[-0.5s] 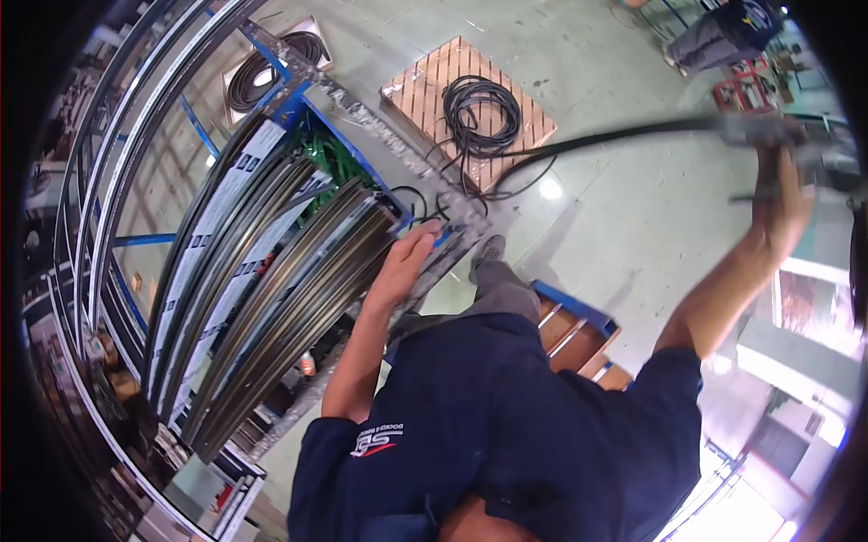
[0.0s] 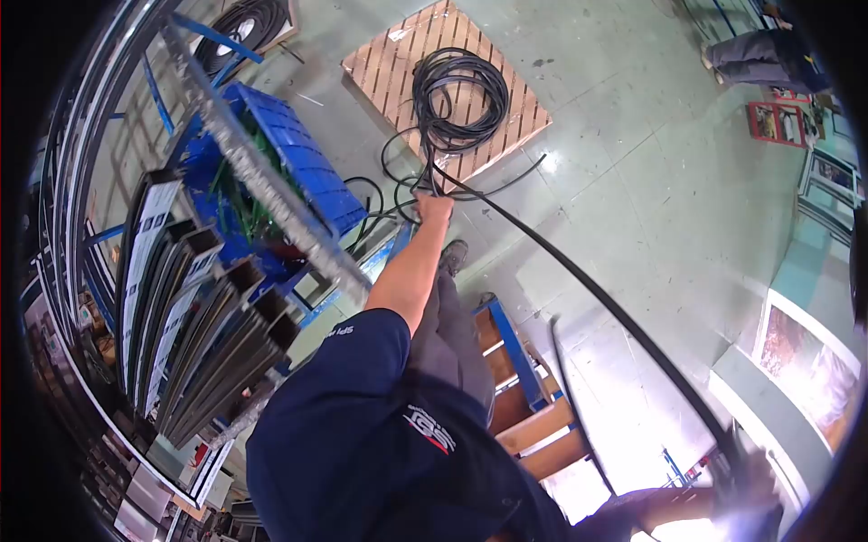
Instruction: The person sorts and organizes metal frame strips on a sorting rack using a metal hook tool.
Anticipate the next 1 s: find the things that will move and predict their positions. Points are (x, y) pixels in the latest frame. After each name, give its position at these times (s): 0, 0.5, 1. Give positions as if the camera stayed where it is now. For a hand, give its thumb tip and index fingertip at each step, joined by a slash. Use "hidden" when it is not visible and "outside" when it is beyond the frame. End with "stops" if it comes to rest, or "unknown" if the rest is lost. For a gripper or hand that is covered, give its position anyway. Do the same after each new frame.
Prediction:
long black rubber gasket strip: (583, 278) (539, 211) (534, 254)
metal hand cutting tool: (732, 461) (705, 404) (683, 368)
left hand: (447, 199)/(413, 189) (448, 180)/(447, 182) (465, 110)/(471, 112)
right hand: (752, 519)/(748, 505) (738, 405)/(735, 397) (656, 369)/(657, 366)

